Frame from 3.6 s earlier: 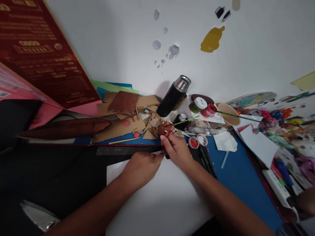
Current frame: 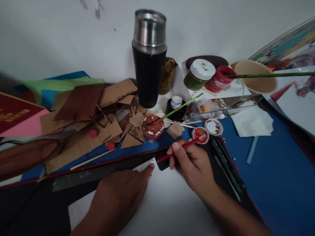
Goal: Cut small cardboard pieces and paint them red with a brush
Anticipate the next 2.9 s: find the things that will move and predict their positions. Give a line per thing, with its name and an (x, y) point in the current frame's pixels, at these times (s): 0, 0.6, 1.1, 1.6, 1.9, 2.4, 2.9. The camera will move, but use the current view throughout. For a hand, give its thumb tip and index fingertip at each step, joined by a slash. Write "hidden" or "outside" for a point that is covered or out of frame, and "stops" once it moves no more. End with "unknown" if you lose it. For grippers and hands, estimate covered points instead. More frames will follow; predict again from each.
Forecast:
thin red paintbrush: (180, 148) (183, 152) (183, 156) (180, 162) (176, 165) (177, 162) (182, 161)
left hand: (145, 177)/(153, 167) (145, 177)/(148, 169) (145, 174)/(146, 164) (142, 167)/(141, 158) (144, 170)/(145, 160) (145, 168)/(148, 156) (145, 173)/(152, 165)
right hand: (174, 143)/(169, 157) (179, 145)/(172, 153) (182, 150)/(173, 154) (178, 161)/(165, 159) (176, 164)/(167, 159) (181, 155)/(170, 154) (184, 155)/(172, 155)

